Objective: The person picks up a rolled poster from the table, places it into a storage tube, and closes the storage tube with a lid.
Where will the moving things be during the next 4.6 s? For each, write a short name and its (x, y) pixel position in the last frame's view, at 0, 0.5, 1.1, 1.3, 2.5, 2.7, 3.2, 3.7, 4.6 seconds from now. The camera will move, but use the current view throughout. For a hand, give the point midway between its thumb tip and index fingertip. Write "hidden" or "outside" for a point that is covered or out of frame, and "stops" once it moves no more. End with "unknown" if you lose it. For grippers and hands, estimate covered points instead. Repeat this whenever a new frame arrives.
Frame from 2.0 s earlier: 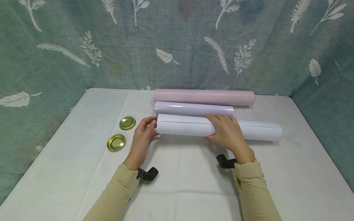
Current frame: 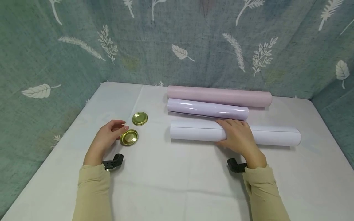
gold metal lid: (129, 138) (129, 136) (130, 133) (131, 130) (161, 129) (167, 129) (168, 129) (168, 129) (167, 132)
left hand: (121, 124) (129, 134) (130, 130) (130, 128) (154, 128) (158, 131) (161, 137) (161, 136) (161, 131)

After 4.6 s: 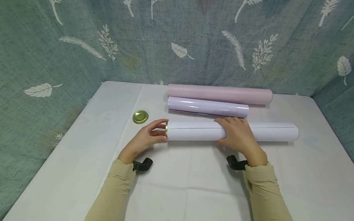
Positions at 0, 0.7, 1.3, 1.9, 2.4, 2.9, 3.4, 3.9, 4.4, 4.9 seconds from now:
white storage tube: (233, 131) (232, 132) (233, 133) (233, 134) (233, 136) (232, 136) stops
gold metal lid: (166, 130) (166, 129) (167, 130) (167, 132) (167, 133) (166, 136) stops
left hand: (161, 129) (160, 129) (162, 130) (161, 130) (161, 130) (161, 129) (161, 124) (169, 100) (168, 97) (158, 101)
right hand: (209, 131) (208, 132) (209, 133) (208, 133) (208, 127) (211, 123) (214, 120) (217, 118) (216, 118) (212, 111)

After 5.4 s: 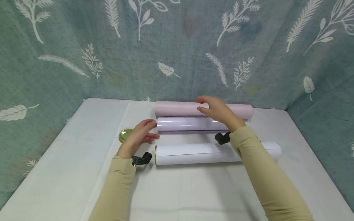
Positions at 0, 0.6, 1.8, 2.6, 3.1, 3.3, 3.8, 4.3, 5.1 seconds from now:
pink storage tube: (204, 110) (204, 110) (218, 108) (231, 122) (233, 122) (235, 122) (242, 125) (245, 126) (247, 125)
glossy rolled poster: (194, 124) (190, 126) (170, 122) (169, 123) (175, 124) (167, 122) (152, 119) (141, 111) (150, 113)
left hand: (149, 122) (150, 127) (126, 113) (129, 108) (136, 110) (128, 109) (112, 111) (102, 113) (110, 112)
right hand: (190, 105) (193, 108) (205, 108) (216, 123) (221, 122) (223, 122) (227, 124) (229, 124) (230, 123)

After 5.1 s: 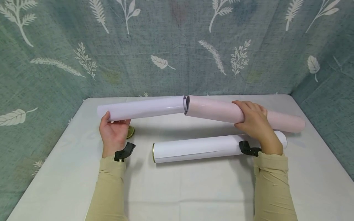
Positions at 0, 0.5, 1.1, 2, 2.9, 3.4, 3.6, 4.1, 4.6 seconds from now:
glossy rolled poster: (142, 109) (141, 108) (137, 106) (137, 105) (140, 103) (142, 105) (143, 105) (145, 105) (153, 105)
left hand: (104, 111) (109, 106) (119, 103) (118, 101) (120, 99) (106, 98) (98, 98) (98, 99) (107, 98)

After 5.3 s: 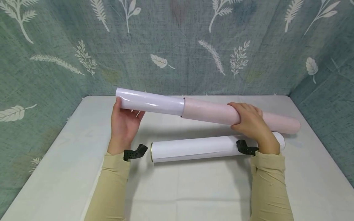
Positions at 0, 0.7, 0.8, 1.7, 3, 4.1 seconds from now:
glossy rolled poster: (165, 104) (165, 105) (165, 105) (173, 107) (178, 108) (170, 109)
left hand: (118, 96) (112, 95) (112, 95) (120, 96) (123, 97) (134, 99)

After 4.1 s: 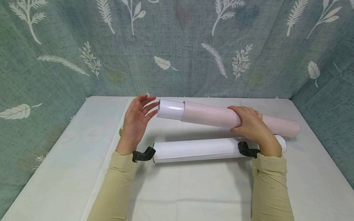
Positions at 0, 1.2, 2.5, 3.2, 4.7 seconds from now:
glossy rolled poster: (173, 110) (180, 113) hidden hidden hidden
left hand: (137, 99) (159, 106) (162, 110) (135, 111) (124, 129)

